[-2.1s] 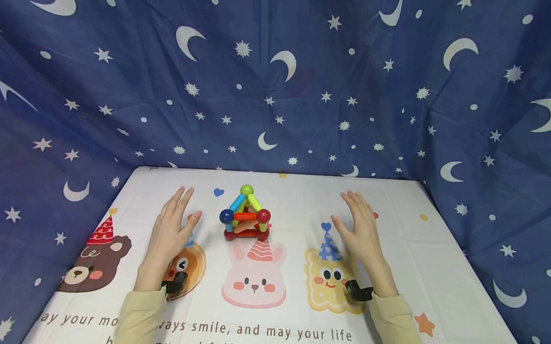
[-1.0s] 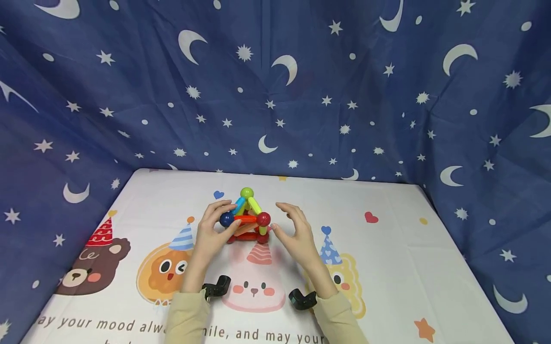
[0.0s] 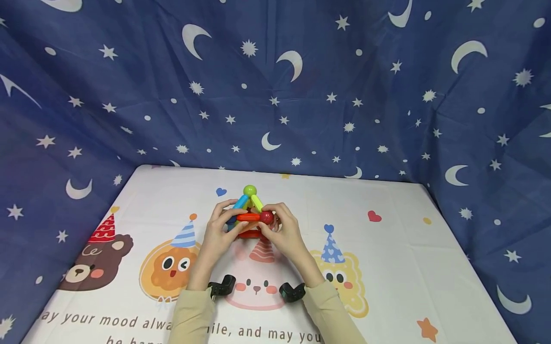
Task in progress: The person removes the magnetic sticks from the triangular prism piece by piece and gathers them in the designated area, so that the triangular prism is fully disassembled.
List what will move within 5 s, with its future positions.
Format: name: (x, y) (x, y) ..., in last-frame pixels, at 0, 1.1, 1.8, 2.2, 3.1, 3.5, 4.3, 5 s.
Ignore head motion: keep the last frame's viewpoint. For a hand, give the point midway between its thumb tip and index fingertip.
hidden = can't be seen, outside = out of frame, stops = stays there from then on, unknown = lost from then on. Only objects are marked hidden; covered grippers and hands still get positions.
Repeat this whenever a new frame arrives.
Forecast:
red magnetic ball: (267, 217) (267, 216) (268, 215) (268, 215) (282, 213) (296, 208) (309, 196) (307, 197)
right hand: (260, 217) (261, 216) (263, 215) (264, 214) (274, 211) (288, 208) (304, 195) (303, 197)

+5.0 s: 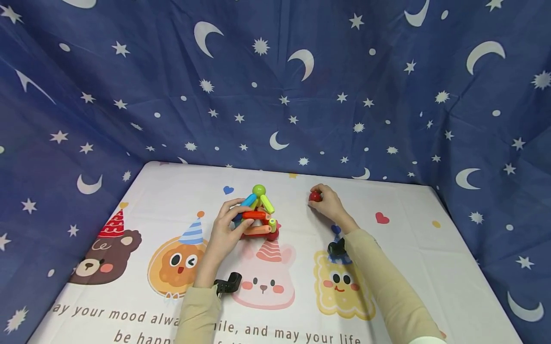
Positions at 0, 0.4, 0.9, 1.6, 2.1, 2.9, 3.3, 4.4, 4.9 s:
left hand: (253, 216) (253, 216) (252, 215) (251, 215) (249, 215) (244, 213) stops
right hand: (310, 197) (309, 196) (309, 195) (317, 189) (310, 186) (261, 208) (246, 216) stops

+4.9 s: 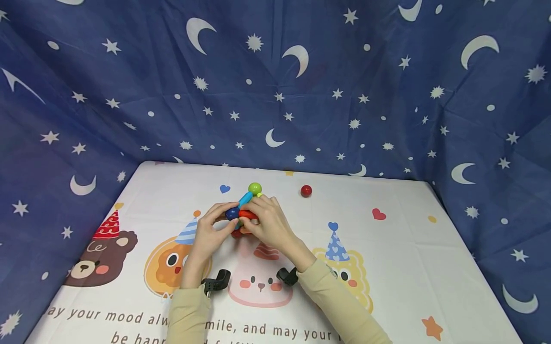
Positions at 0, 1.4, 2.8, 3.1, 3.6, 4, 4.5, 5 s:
red magnetic stick: (248, 215) (285, 204) (310, 207) stops
right hand: (240, 215) (276, 203) (305, 206) (305, 206) (309, 205) (312, 203) (312, 194) (299, 188)

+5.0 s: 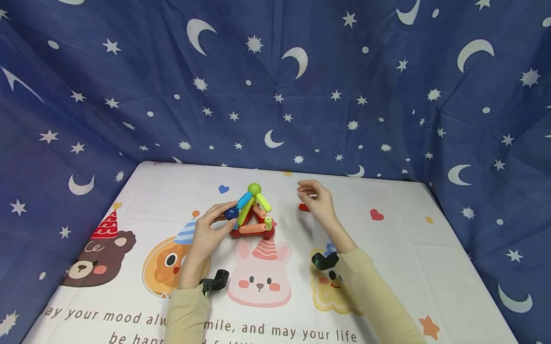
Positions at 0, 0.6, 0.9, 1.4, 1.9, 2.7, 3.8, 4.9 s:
short yellow-green magnetic stick: (263, 202) (263, 202) (263, 200) (263, 200) (264, 199) (267, 196) (268, 194) (281, 193)
right hand: (298, 188) (271, 190) (259, 194) (257, 196) (258, 196) (259, 194) (260, 193) (273, 192)

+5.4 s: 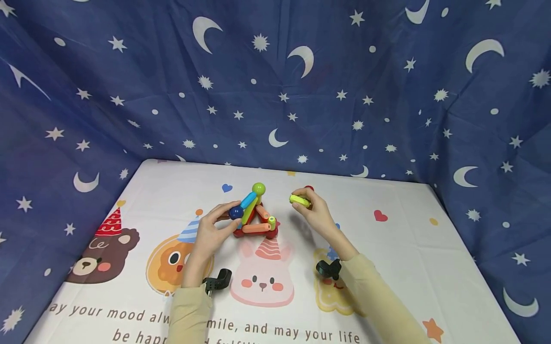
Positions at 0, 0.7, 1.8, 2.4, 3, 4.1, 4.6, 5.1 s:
short yellow-green magnetic stick: (300, 201) (314, 211) (311, 216) stops
right hand: (292, 198) (306, 210) (307, 215) (313, 214) (315, 214) (304, 212) (285, 218) (270, 225)

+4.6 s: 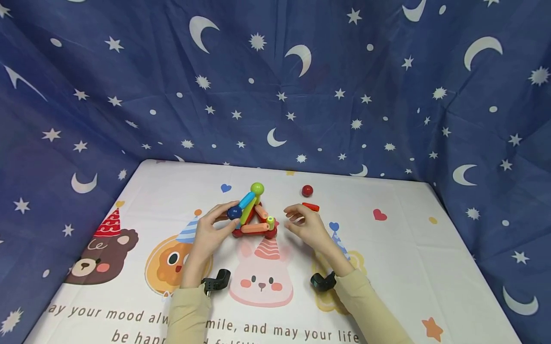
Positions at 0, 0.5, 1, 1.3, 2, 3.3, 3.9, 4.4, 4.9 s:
short yellow-green magnetic stick: (271, 223) (271, 222) (270, 221) (273, 220) (275, 219) (281, 214) (302, 213) (309, 217) (308, 219)
right hand: (284, 218) (269, 225) (267, 224) (268, 223) (269, 222) (276, 216) (300, 216) (308, 221) (308, 222)

